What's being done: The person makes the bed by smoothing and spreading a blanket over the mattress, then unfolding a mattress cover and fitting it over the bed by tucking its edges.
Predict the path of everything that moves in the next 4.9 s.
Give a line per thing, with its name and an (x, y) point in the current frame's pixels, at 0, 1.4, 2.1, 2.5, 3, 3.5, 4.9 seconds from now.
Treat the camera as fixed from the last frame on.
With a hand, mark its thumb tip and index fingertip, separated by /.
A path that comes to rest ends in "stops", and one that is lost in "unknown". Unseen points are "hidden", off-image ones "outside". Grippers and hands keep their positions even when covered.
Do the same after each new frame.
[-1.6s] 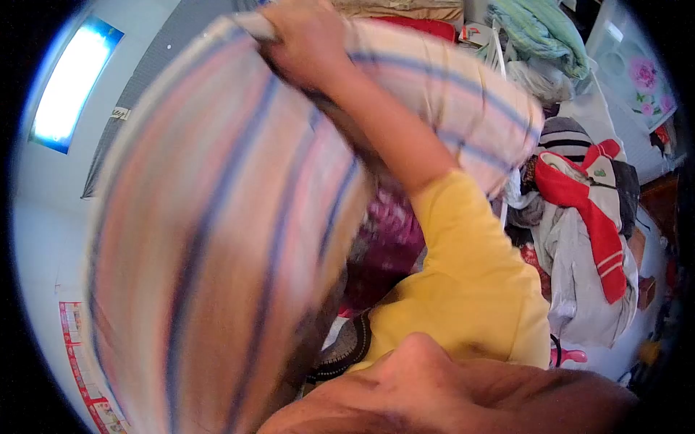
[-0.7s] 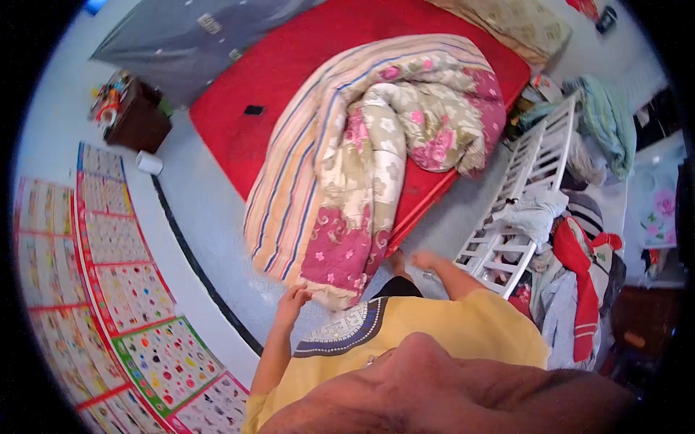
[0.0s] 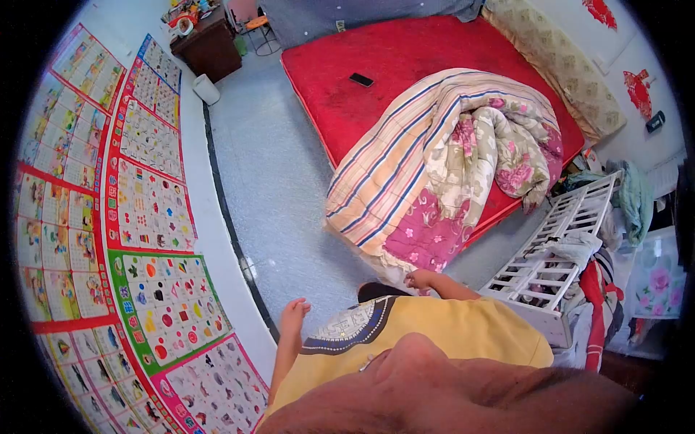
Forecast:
black smartphone: (362, 79) (362, 79) (357, 73) (337, 97) (331, 122) (340, 253) (471, 420)
left hand: (300, 303)/(304, 300) (239, 114)/(242, 117) (264, 103)/(266, 110) (269, 96)/(270, 103) (266, 119)/(269, 122) (312, 160)/(315, 163) (567, 353)/(576, 350)
right hand: (407, 286)/(405, 282) (329, 147)/(332, 151) (363, 77)/(370, 70) (332, 105)/(345, 106) (316, 135)/(332, 146) (328, 245)/(320, 255) (447, 399)/(436, 403)

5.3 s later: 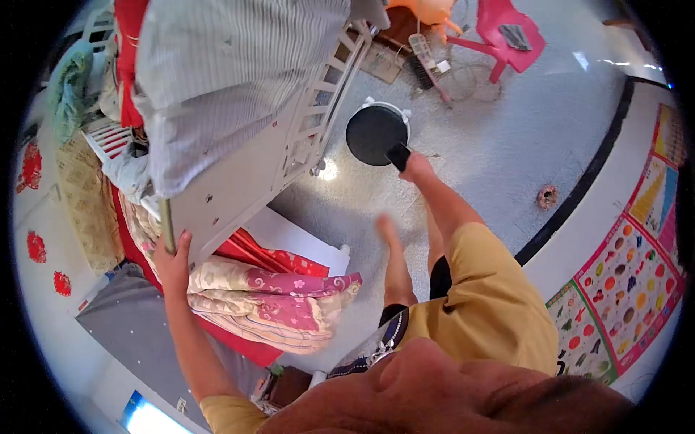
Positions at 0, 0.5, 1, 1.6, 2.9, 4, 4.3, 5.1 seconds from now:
floral quilt with striped underside: (244, 298) (244, 298) (244, 298) (244, 298) (244, 298) (158, 268) (157, 263) (91, 318)
black smartphone: (400, 157) (359, 128) (235, 281) hidden hidden hidden hidden hidden
left hand: (186, 233)/(176, 231) (190, 239)/(179, 238) (177, 257)/(174, 250) (238, 325)/(237, 320) (235, 293)/(239, 288) (221, 304)/(225, 298) (223, 327)/(226, 321) (144, 416)/(148, 416)
right hand: (402, 176)/(413, 160) (385, 163)/(392, 146) (351, 248)/(358, 240) (187, 312)/(186, 300) (181, 221)/(184, 219) (93, 232)/(96, 228) (98, 186)/(102, 181) (35, 284)/(35, 286)

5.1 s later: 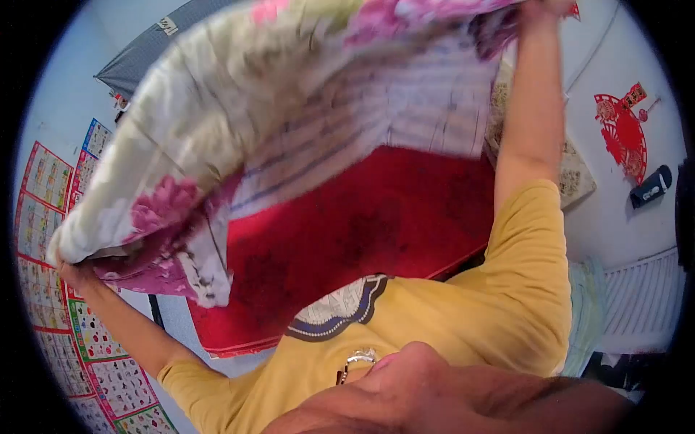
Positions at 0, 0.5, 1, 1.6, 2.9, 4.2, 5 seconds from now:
floral quilt with striped underside: (271, 109) (388, 172) (362, 202) (318, 222) (361, 169) (282, 26) (374, 170)
left hand: (62, 244)/(65, 232) (161, 260)/(164, 254) (271, 289)/(264, 281) (262, 312)/(279, 316) (207, 259)/(211, 253) unknown
right hand: outside (561, 141)/(556, 140) (456, 237)/(462, 235) (443, 247)/(446, 246) (484, 185)/(482, 184) (570, 18)/(560, 3) (464, 215)/(473, 209)

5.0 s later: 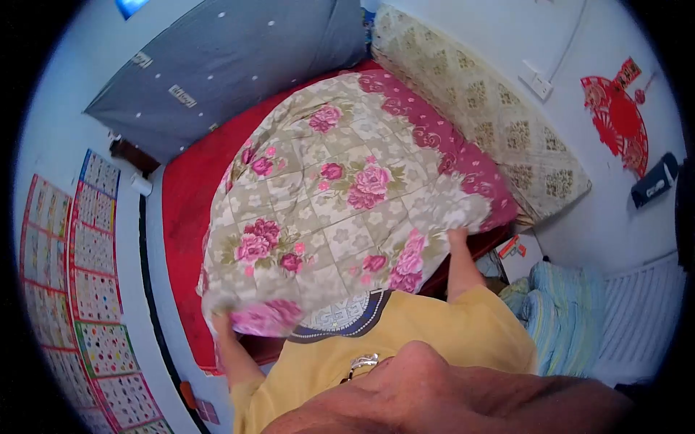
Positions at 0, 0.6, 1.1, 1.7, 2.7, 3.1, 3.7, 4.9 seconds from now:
floral quilt with striped underside: (342, 195) (373, 190) (268, 232) (189, 302) (133, 345) (133, 345) (133, 345) (212, 253)
left hand: (219, 303)/(220, 299) (241, 320)/(243, 318) (263, 315)/(257, 310) (247, 345)/(268, 347) (215, 417)/(218, 417) (203, 422)/(206, 421) outside (139, 335)/(141, 337)
right hand: (450, 229)/(459, 222) (465, 242)/(469, 235) (330, 301)/(327, 290) (255, 296)/(254, 288) (223, 366)/(225, 362) (220, 364)/(222, 361) (184, 377)/(187, 375) (198, 284)/(202, 283)

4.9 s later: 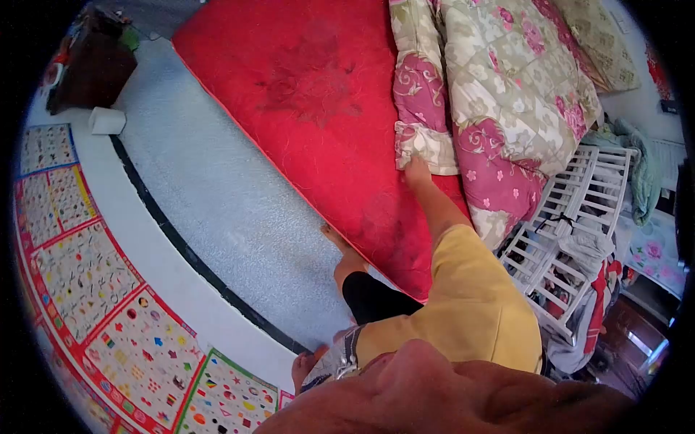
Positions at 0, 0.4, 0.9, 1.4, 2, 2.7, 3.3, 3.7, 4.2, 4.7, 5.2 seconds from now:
floral quilt with striped underside: (500, 98) (493, 78) outside outside outside outside outside outside outside (434, 68) (434, 68)
left hand: (306, 355)/(307, 352) (292, 281)/(290, 269) (180, 30)/(195, 32) outside unknown
right hand: (407, 170)/(409, 165) (352, 146)/(360, 146) (152, 58)/(173, 36) (264, 128)/(308, 89) (210, 74)/(220, 75) (187, 64)/(191, 66) outside outside outside outside outside

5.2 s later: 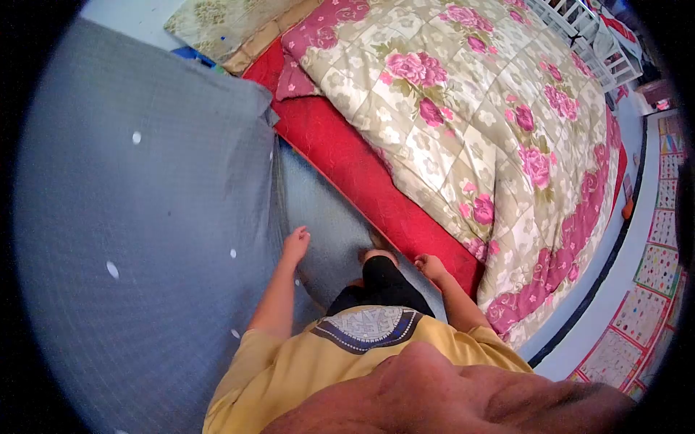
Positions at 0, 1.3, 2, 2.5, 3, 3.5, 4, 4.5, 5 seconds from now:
floral quilt with striped underside: (494, 130) (378, 57) (397, 68) (408, 80) (424, 94) (479, 120) (468, 130) (468, 130) (553, 228)
gray curtain with dots and lettering: (141, 217) (141, 217) (141, 217) (141, 217) (141, 217) (141, 217) outside outside (469, 433)
left hand: (309, 237)/(304, 227) (239, 48)/(230, 49) (257, 84)/(258, 80) (266, 82)/(263, 83) (269, 92)/(270, 88) (356, 170)/(361, 167) (352, 176)/(353, 179) (392, 250)/(389, 248) (476, 304)/(469, 301)
right hand: (418, 261)/(417, 259) (364, 197)/(368, 210) (342, 162)/(349, 157) (348, 161)/(349, 161) (339, 164)/(341, 164) (425, 251)/(425, 251) (395, 391)/(399, 400) (465, 345)/(460, 345) (515, 340)/(511, 343)

